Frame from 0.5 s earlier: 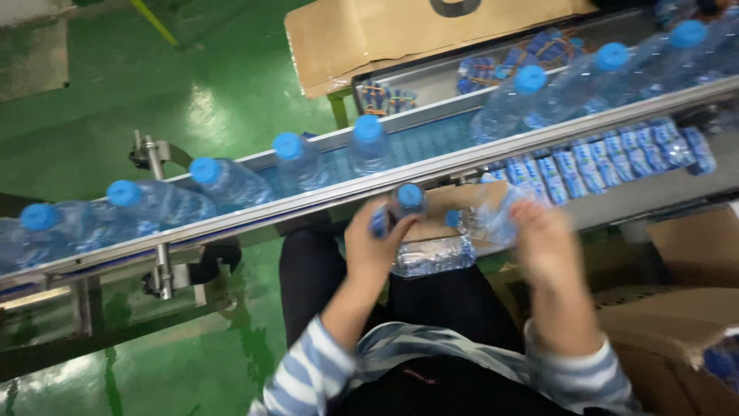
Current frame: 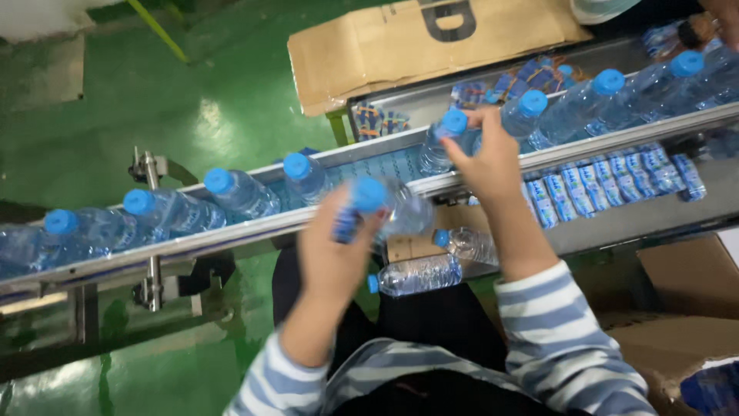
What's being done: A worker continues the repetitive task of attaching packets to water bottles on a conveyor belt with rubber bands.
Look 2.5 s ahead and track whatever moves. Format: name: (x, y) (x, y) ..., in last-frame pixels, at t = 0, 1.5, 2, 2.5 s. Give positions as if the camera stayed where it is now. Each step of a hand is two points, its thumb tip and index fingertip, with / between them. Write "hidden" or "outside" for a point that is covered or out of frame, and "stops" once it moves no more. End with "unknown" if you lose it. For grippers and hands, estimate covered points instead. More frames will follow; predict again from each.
stack of blue label packets: (345, 223) (356, 269) (338, 268) (341, 270)
clear water bottle with blue cap: (393, 206) (242, 203) stops
left hand: (394, 219)/(370, 197) (350, 249)/(367, 236) (335, 244)/(340, 239) (332, 254)/(348, 238)
right hand: (448, 149)/(473, 134) (373, 159)/(390, 154) (322, 253)/(348, 214) (382, 146)/(389, 154)

